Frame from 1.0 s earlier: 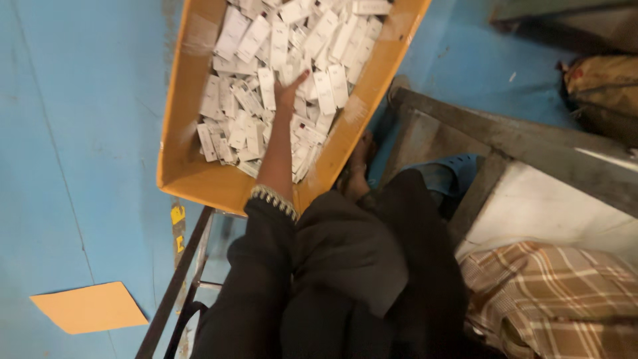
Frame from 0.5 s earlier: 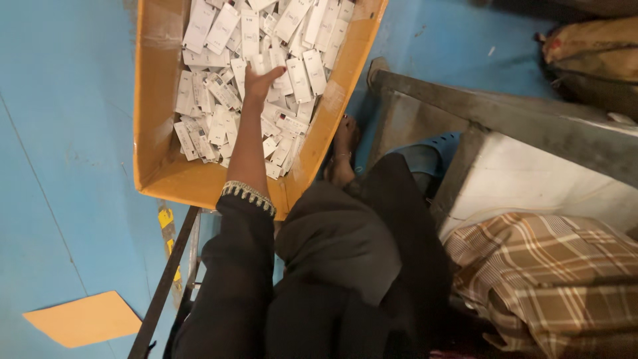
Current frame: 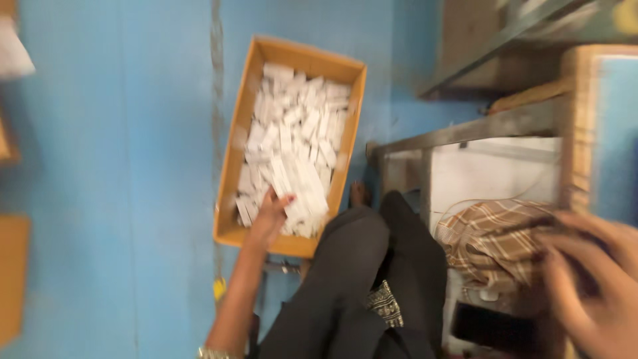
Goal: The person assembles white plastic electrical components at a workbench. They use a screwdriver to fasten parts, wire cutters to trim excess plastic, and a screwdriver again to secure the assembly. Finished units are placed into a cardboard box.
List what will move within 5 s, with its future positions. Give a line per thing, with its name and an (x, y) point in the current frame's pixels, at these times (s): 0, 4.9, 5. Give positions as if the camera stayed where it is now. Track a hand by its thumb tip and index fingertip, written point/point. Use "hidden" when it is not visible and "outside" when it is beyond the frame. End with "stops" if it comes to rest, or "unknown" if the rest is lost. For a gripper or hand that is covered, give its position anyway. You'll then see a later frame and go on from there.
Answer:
handful of white plastic components: hidden (314, 190) (358, 232)
left hand: (292, 197)/(289, 178) (312, 193)/(314, 179) (355, 239)/(357, 209)
right hand: (554, 220)/(554, 205) (544, 344)/(572, 322) outside

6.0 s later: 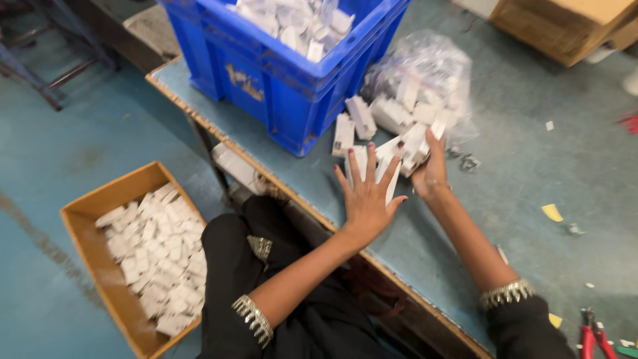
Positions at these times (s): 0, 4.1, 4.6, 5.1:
handful of white plastic components: (393, 158) hidden (430, 96) (430, 96)
handful of white plastic components: hidden (134, 278) (427, 169) (460, 152)
left hand: (403, 198)/(394, 156) (142, 278)/(119, 267) (436, 179)/(422, 159) (373, 162)/(358, 141)
right hand: (428, 132)/(422, 126) (261, 224)/(248, 199) (407, 209)/(441, 163) (484, 155)/(491, 149)

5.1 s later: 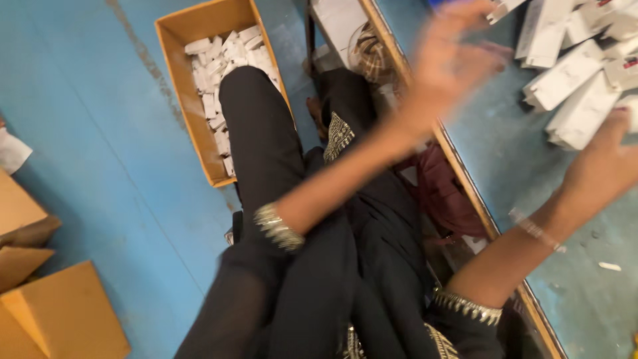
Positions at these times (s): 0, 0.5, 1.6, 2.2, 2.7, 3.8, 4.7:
handful of white plastic components: (588, 100) (564, 76) stops
left hand: (479, 66)/(472, 32) (176, 63)/(165, 50) (199, 59)/(173, 39) (333, 94)/(325, 87) (332, 100)/(337, 96) (348, 84)/(349, 79) (329, 150)/(321, 141)
right hand: (622, 113)/(635, 109) (288, 78)/(286, 73) (276, 54)/(278, 44) (336, 87)/(337, 85) (378, 84)/(378, 80) (363, 91)/(362, 86) (593, 118)/outside

